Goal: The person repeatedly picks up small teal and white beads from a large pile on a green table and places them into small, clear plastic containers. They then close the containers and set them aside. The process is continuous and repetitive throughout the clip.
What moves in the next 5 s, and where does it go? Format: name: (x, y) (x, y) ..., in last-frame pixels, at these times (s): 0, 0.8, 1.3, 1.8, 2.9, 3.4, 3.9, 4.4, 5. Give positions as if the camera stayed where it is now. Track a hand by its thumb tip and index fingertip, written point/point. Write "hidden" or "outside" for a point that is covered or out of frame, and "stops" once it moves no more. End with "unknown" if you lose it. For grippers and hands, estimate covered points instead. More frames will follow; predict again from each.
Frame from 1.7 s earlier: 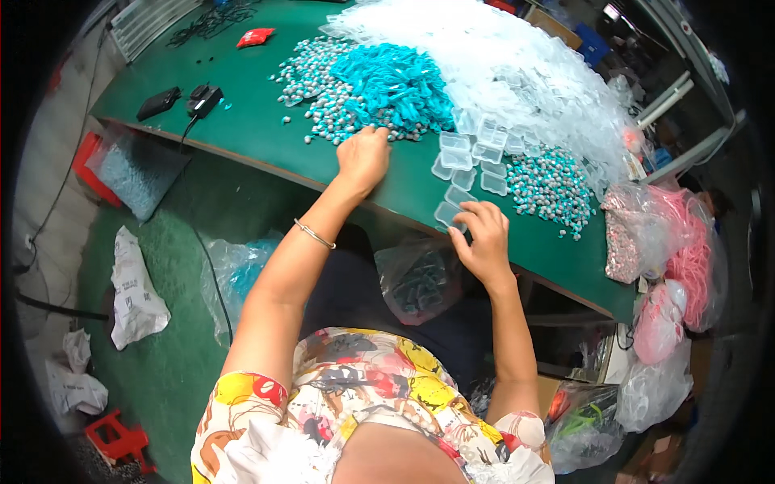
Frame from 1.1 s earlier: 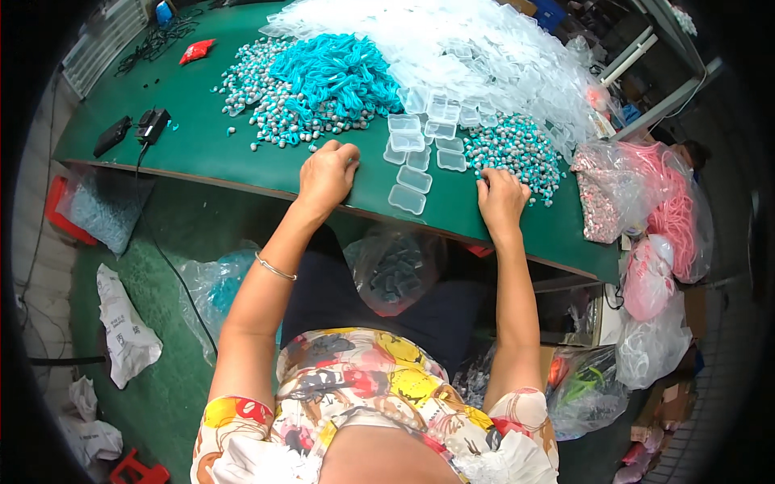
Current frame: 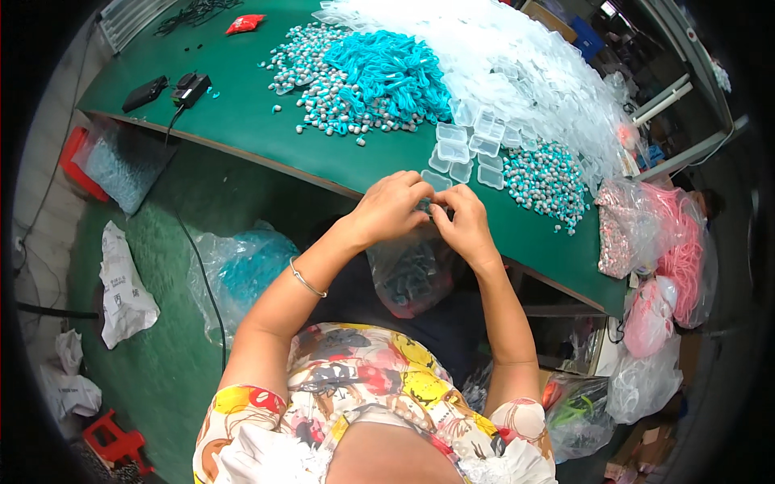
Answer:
clear hinged plastic container: (432, 195) (424, 188) (419, 188) (421, 193) (429, 215) (446, 236) hidden hidden hidden
clear hinged plastic container: (460, 169) (460, 169) (460, 169) (460, 169) (460, 169) (460, 169) (443, 174) (437, 197) (437, 197)
coiled teal cord: hidden (432, 131) (415, 193) (420, 201) (427, 221) (448, 238) hidden hidden hidden
left hand: (422, 217)/(429, 196) (412, 211)/(414, 178) (410, 212)/(410, 179) (411, 216)/(412, 183) (422, 210)/(415, 208) (438, 234)/(432, 231) (382, 163)/(376, 154) (366, 143)/(365, 136) (424, 201)/(426, 193)
right hand: (434, 208)/(435, 200) (443, 139)/(442, 133) (429, 196)/(429, 190) (432, 179)/(431, 168) (431, 216)/(431, 208) (451, 203)/(450, 197) (455, 187)/(462, 184) (479, 185)/(483, 183) (480, 207)/(479, 200)

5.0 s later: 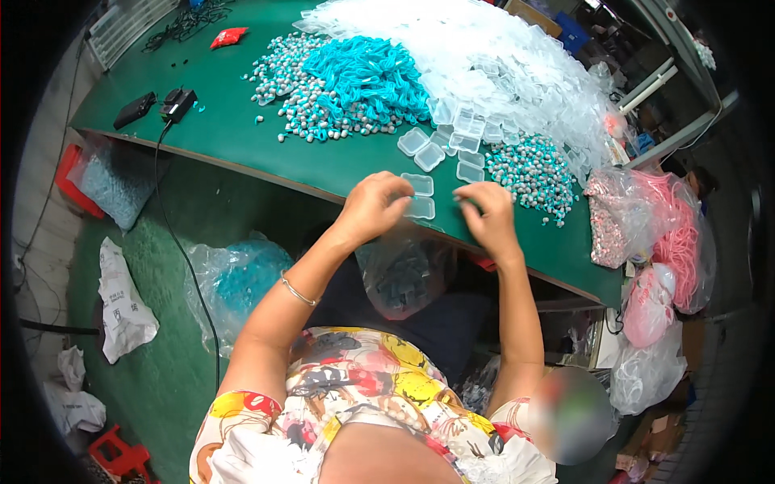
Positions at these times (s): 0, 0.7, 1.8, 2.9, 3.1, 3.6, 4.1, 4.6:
coiled teal cord: hidden hidden (450, 167) (423, 202) (421, 202) (421, 210) stops
left hand: (405, 201)/(407, 193) (414, 221)/(407, 206) stops
right hand: (463, 203)/(461, 196) (433, 195)/(428, 189) (462, 170)/(463, 162) (442, 193)/(439, 184) (436, 187)/(435, 178) (443, 200)/(442, 190) (440, 218)/(437, 209) (426, 224)/(433, 191)

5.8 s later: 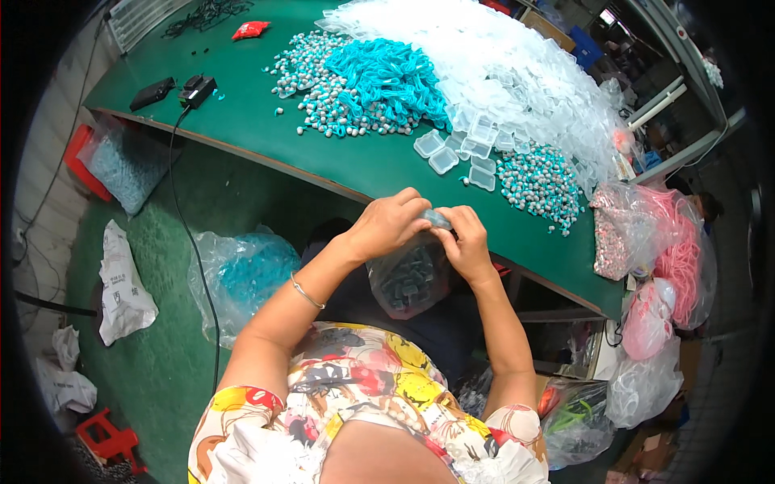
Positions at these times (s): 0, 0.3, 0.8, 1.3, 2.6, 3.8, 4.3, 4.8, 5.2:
clear hinged plastic container: (482, 173) (482, 173) (483, 189) (475, 201) (475, 181) (468, 198) (463, 200) (442, 167) (464, 202)
left hand: (426, 225)/(425, 212) (430, 233)/(426, 222) (444, 258)/(445, 247) (381, 130)/(383, 129) (406, 154)/(407, 146) (463, 206)/(461, 199) (456, 209)/(457, 201) (460, 220)/(461, 193) (460, 225)/(459, 197)
right hand: (436, 230)/(438, 213) (444, 232)/(442, 220) (482, 212)/(484, 207) (483, 204)/(486, 196) (451, 195)/(451, 192) (476, 212)/(477, 206) (473, 211)/(473, 207) (415, 109)/(424, 102) (473, 154)/(473, 146)

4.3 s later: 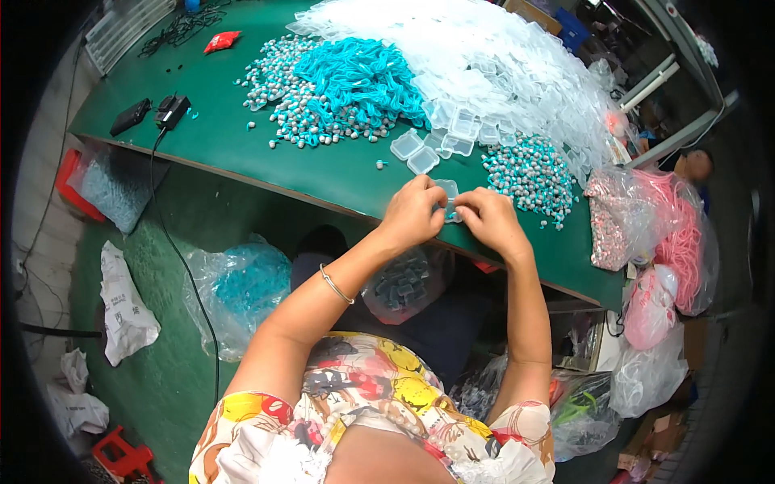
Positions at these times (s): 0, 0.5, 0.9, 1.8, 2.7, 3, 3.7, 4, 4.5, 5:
clear hinged plastic container: (447, 201) (422, 167) (448, 202) (445, 202) (451, 213) (444, 216) hidden hidden hidden hidden
clear hinged plastic container: hidden hidden hidden hidden hidden hidden (428, 163) (429, 171) (453, 208) (456, 209)
coiled teal cord: hidden hidden (448, 138) (446, 213) (451, 214) hidden hidden hidden hidden hidden
left hand: (440, 210)/(441, 202) (445, 221)/(444, 193) (445, 226)/(443, 198) (441, 229)/(440, 205) (444, 221)/(442, 203) (438, 218)/(433, 211) (402, 195)/(401, 182) (380, 168)/(377, 157) (390, 176)/(390, 168) (421, 203)/(421, 193)
right hand: (459, 210)/(458, 206) (393, 107)/(402, 99) (456, 150)/(456, 142) (463, 217)/(457, 202) (454, 222)/(455, 205) (446, 222)/(444, 214) (428, 179)/(430, 172) (436, 184)/(439, 177) (470, 211)/(472, 206) (491, 190)/(490, 186)

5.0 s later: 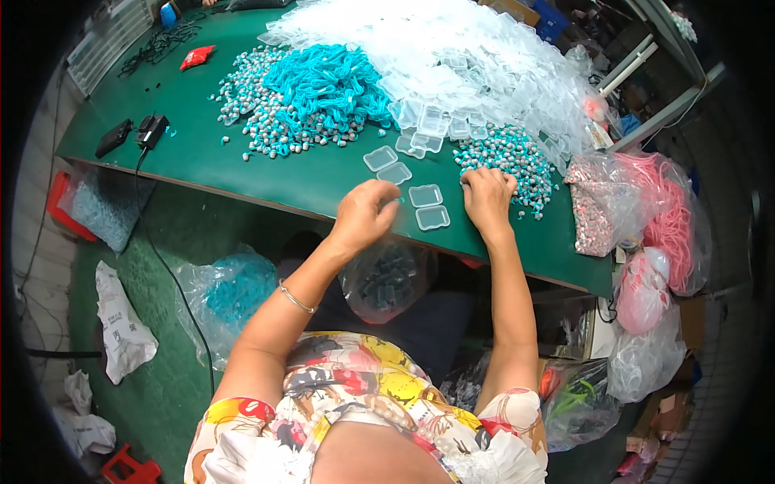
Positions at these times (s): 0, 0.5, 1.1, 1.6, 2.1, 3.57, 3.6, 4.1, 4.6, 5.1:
clear hinged plastic container: (429, 207) (430, 204) (428, 207) (416, 206) (417, 206) (420, 205) (419, 205) (420, 214) (423, 214) (431, 276)
coiled teal cord: hidden hidden hidden hidden (391, 129) (422, 211) (421, 212) (420, 218) (424, 215) (434, 277)
left hand: (394, 204)/(393, 194) (425, 217)/(426, 212) (427, 231)/(423, 208) (412, 230)/(408, 206) (413, 230)/(407, 207) (412, 229)/(407, 205) (412, 229)/(407, 205) (413, 230)/(415, 195) (415, 222)/(411, 208) (425, 285)/(415, 274)
right hand: (466, 186)/(465, 181) (438, 218)/(439, 214) (435, 201)/(434, 194) (390, 110)/(385, 107) (405, 133)/(399, 131) (434, 197)/(430, 186) (435, 194)/(432, 183) (439, 209)/(435, 197) (430, 223)/(431, 206) (430, 214)/(428, 210)

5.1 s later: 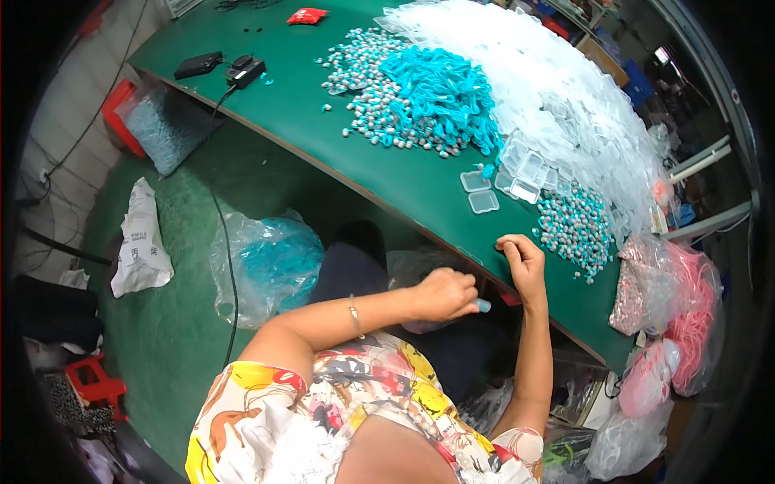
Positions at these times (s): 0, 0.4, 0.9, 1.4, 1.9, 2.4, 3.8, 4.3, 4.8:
clear hinged plastic container: hidden hidden hidden hidden hidden hidden (432, 128) (447, 137) (451, 140)
left hand: (473, 311)/(467, 298) (415, 153)/(413, 146) (371, 76)/(363, 71) (399, 91)/(386, 84) (414, 108)/(400, 95) (425, 119)/(415, 106) (423, 113)/(430, 104) (428, 116)/(438, 116) (428, 120)/(433, 120)
right hand: (501, 247)/(500, 243) (500, 247)/(500, 243) (498, 251)/(499, 247) (493, 251)/(496, 245) (482, 244)/(486, 232) (427, 157)/(441, 123) (435, 149)/(434, 128) (462, 146)/(466, 134) (468, 140)/(469, 142)

